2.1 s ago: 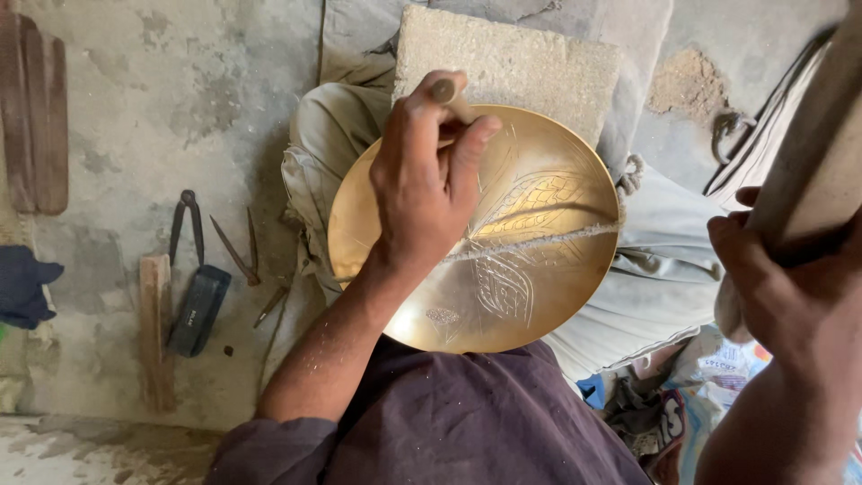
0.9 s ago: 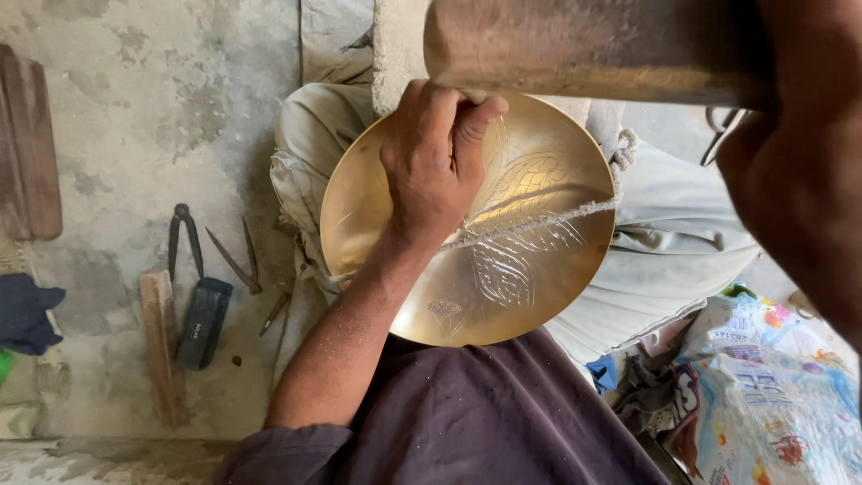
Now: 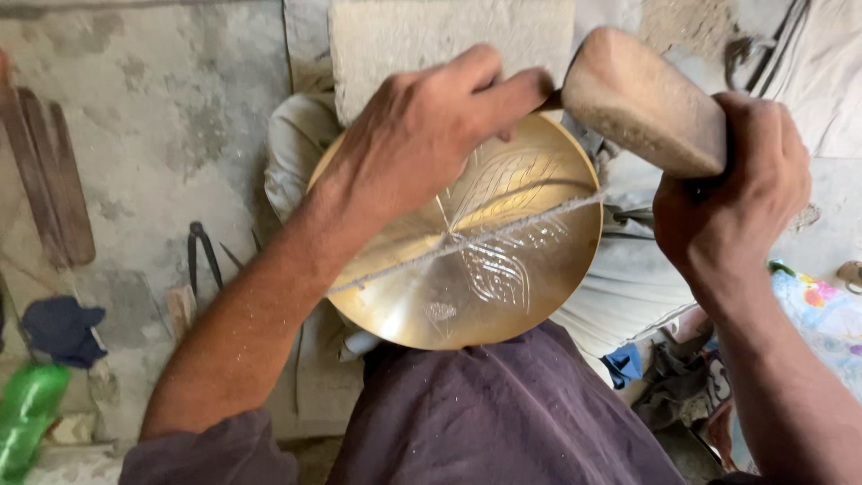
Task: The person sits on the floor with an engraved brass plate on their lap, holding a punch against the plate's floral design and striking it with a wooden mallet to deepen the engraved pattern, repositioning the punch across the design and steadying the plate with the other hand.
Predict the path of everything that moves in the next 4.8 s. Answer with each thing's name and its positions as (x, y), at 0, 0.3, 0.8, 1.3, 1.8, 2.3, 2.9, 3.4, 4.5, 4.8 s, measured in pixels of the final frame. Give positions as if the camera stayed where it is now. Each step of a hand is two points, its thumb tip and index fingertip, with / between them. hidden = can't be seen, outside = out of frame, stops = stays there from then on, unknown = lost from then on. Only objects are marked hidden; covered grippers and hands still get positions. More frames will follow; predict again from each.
wooden-handled engraving punch: (536, 105) (539, 101) (501, 105) (517, 100) (452, 88) (382, 106) (383, 109) (406, 108) (557, 114) (555, 110)
wooden bar mallet: (673, 124) (770, 108) (757, 116) (770, 91) (694, 48) outside (607, 8) (611, 19) (767, 132) (756, 140)
left hand: (497, 101)/(544, 83) (491, 107)/(536, 91) (480, 108)/(501, 75) (469, 97)/(516, 78) (460, 100)/(453, 67) (408, 112)/(378, 99) (414, 115)/(386, 102) (431, 112)/(407, 100) (502, 115)/(533, 93) (505, 102)/(537, 87)
right hand: (693, 144)/(720, 106) (717, 141)/(763, 99) (761, 178)/(777, 130) (735, 154)/(763, 111) (714, 111)/(719, 85) (713, 79)/(717, 47) (711, 76)/(714, 42) (725, 59)/(725, 20) (712, 165)/(741, 136) (694, 182)/(725, 148)

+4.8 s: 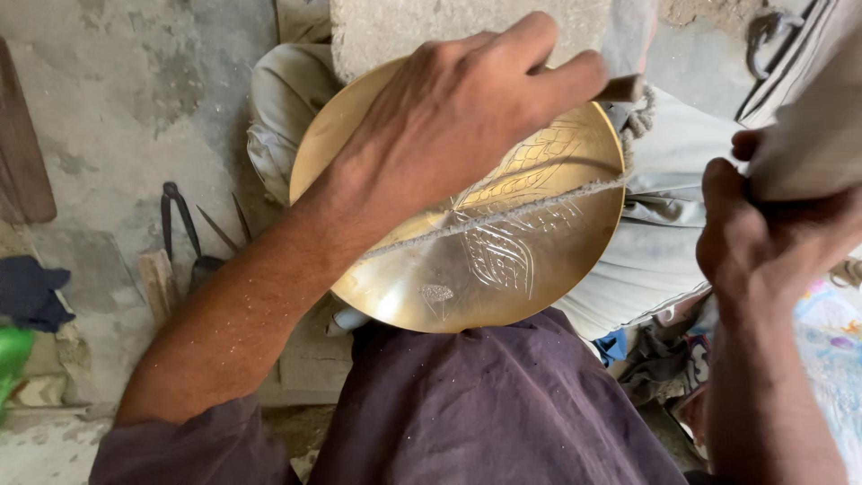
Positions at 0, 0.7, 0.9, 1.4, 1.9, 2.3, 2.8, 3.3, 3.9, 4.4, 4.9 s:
wooden-handled engraving punch: (603, 92) (416, 60) (419, 61) (406, 66) (391, 24) (564, 71) (575, 88) (514, 62) (400, 90) (448, 56) (515, 59)
wooden bar mallet: (815, 141) (802, 84) (783, 57) outside (738, 133) (822, 171) (712, 119) (787, 54) outside outside outside
left hand: (543, 77)/(586, 62) (449, 70)/(406, 27) (452, 73)/(411, 39) (440, 80)/(409, 72) (441, 51)/(411, 19) (494, 62)/(555, 39) (522, 90)/(570, 58) (472, 80)/(508, 44) (444, 87)/(399, 88) (480, 87)/(449, 51) (529, 98)/(527, 22)
right hand: (735, 182)/(778, 147) (747, 137)/(747, 101) (752, 99)/(760, 54) (748, 73)/(768, 17) (732, 189)/(771, 145) (733, 225)/(798, 179) (738, 155)/(759, 127) (810, 108)/(818, 53) outside unknown

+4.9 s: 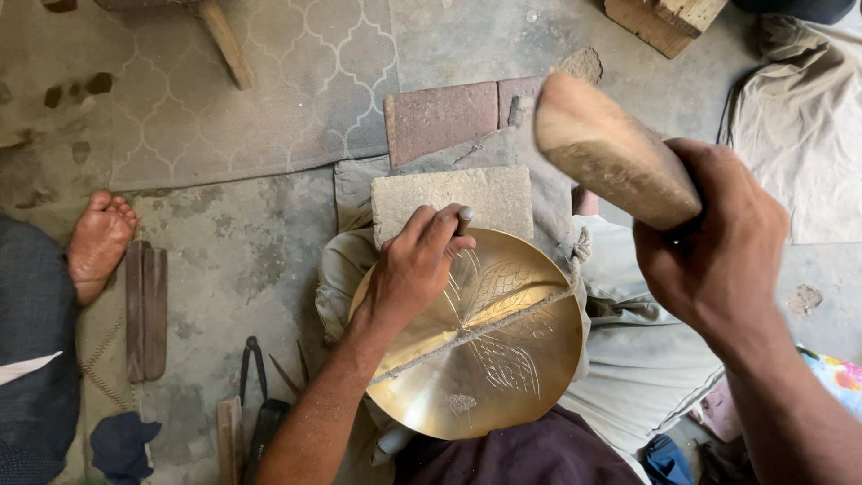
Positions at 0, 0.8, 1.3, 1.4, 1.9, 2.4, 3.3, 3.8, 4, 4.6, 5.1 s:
wooden-handled engraving punch: (461, 226) (523, 246) (315, 362) (296, 406) (362, 401) (418, 269) (422, 243) (415, 242) (419, 246) stops
wooden bar mallet: (644, 175) (643, 285) (720, 381) (727, 400) (714, 428) (689, 381) (509, 201) (490, 188) (489, 195) (466, 195) (475, 206)
left hand: (473, 242)/(462, 212) (496, 248)/(525, 235) (335, 361)/(324, 350) (315, 397)/(301, 385) (376, 405)/(358, 388) (438, 276)/(411, 251) (433, 249)/(407, 229) (432, 249)/(401, 229) (434, 249)/(404, 232) (434, 253)/(407, 238) (437, 253)/(416, 243)
right hand: (648, 198)/(667, 150) (632, 305)/(655, 271) (684, 380)/(713, 370) (690, 388)/(706, 380) (670, 414)/(686, 407) (648, 377)/(668, 365) (539, 194)/(496, 161) (553, 209)/(498, 176) (546, 210)/(492, 179) (519, 213)/(467, 187) (538, 215)/(489, 189)

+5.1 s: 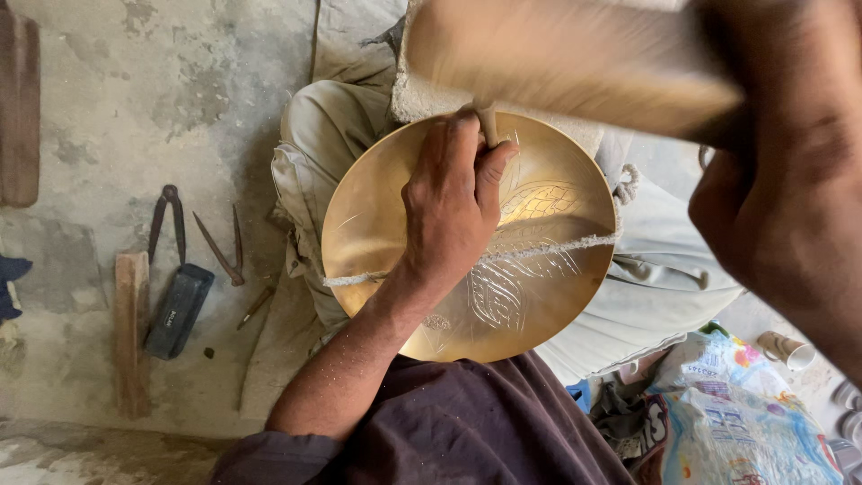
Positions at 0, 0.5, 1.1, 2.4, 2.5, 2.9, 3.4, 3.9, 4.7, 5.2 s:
wooden-handled engraving punch: (489, 131) (532, 106) (572, 109) (597, 150) (599, 159) (518, 118) (535, 123) (478, 111) (505, 124) (532, 111)
wooden bar mallet: (646, 78) (697, 152) (819, 126) (728, 195) (773, 209) (728, 201) (699, 123) (663, 57) (706, 95) (735, 101)
left hand: (513, 143)/(484, 118) (540, 127)/(540, 74) (554, 139)/(575, 89) (544, 142)/(601, 134) (541, 149)/(595, 141) (529, 142)/(520, 102) (518, 138)/(533, 102) (497, 125)/(470, 109) (521, 128)/(503, 93) (548, 130)/(541, 87)
right hand: (755, 125)/(714, 48) (731, 210)/(724, 123) (747, 160)/(770, 109) (715, 238)/(758, 189) (710, 246)/(751, 203) (698, 249)/(734, 190) (713, 166)/(729, 133) (738, 103)/(756, 57) (749, 85)/(777, 32) (765, 128)/(791, 74)

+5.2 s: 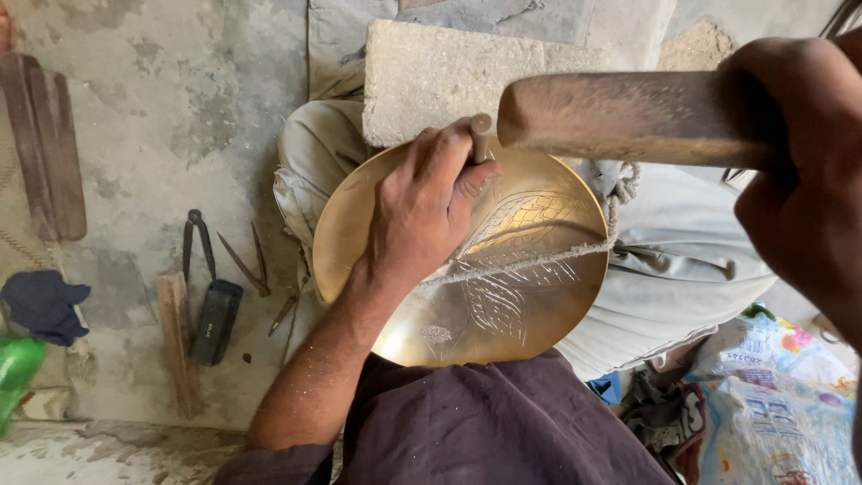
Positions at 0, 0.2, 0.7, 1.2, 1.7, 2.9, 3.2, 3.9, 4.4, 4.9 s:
wooden-handled engraving punch: (481, 147) (528, 154) (576, 175) (405, 164) (410, 177) (537, 160) (532, 163) (426, 157) (420, 167) (425, 177)
wooden bar mallet: (700, 119) (697, 145) (769, 185) (736, 179) (679, 152) (680, 169) (752, 159) (651, 165) (537, 79) (521, 122)
left hand: (500, 163)/(487, 123) (515, 168)/(526, 139) (518, 176)/(568, 160) (435, 176)/(418, 140) (440, 180)/(416, 167) (492, 162)/(530, 143) (488, 170)/(535, 149) (449, 169)/(426, 137) (449, 179)/(420, 155) (451, 181)/(427, 180)
right hand: (736, 146)/(759, 87) (733, 179)/(759, 114) (694, 209)/(726, 176) (712, 217)/(751, 175) (687, 191)/(723, 141) (714, 198)/(733, 133) (701, 218)/(739, 173) (711, 189)/(702, 140) (650, 141)/(581, 60) (608, 117)/(526, 45)

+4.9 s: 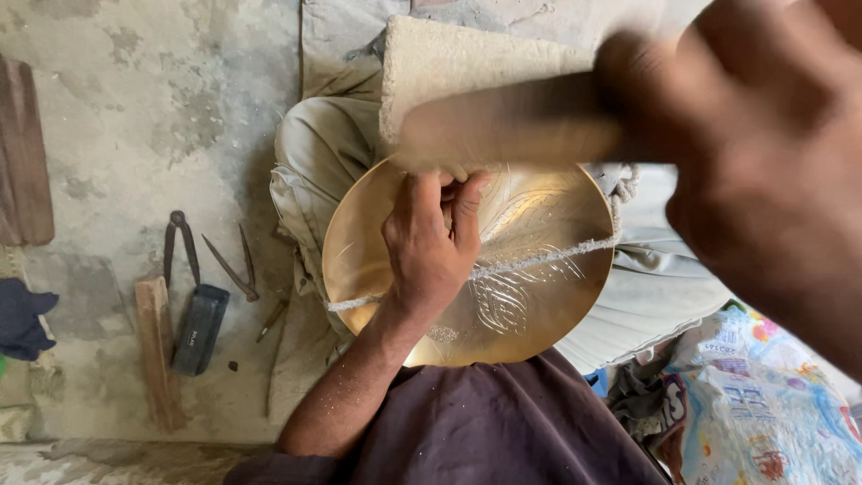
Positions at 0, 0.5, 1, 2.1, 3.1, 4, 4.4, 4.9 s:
wooden-handled engraving punch: (458, 175) (482, 157) (567, 169) (547, 154) (475, 137) (498, 160) (531, 164) (562, 164)
wooden bar mallet: (593, 119) (759, 61) (689, 196) (675, 204) (649, 85) (708, 112) (706, 164) (751, 182)
left hand: (485, 179)/(459, 178) (505, 175)/(481, 161) (525, 179)/(556, 163) (506, 164)/(539, 139) (480, 152)/(469, 127) (513, 177)/(499, 142) (527, 178)/(535, 144) (515, 171)/(554, 156)
right hand: (677, 115)/(613, 43) (774, 130)/(715, 55) (719, 212)/(745, 171) (715, 237)/(719, 197) (735, 117)/(689, 39) (759, 138)/(739, 80) (740, 191)/(764, 142) (709, 204)/(745, 161)

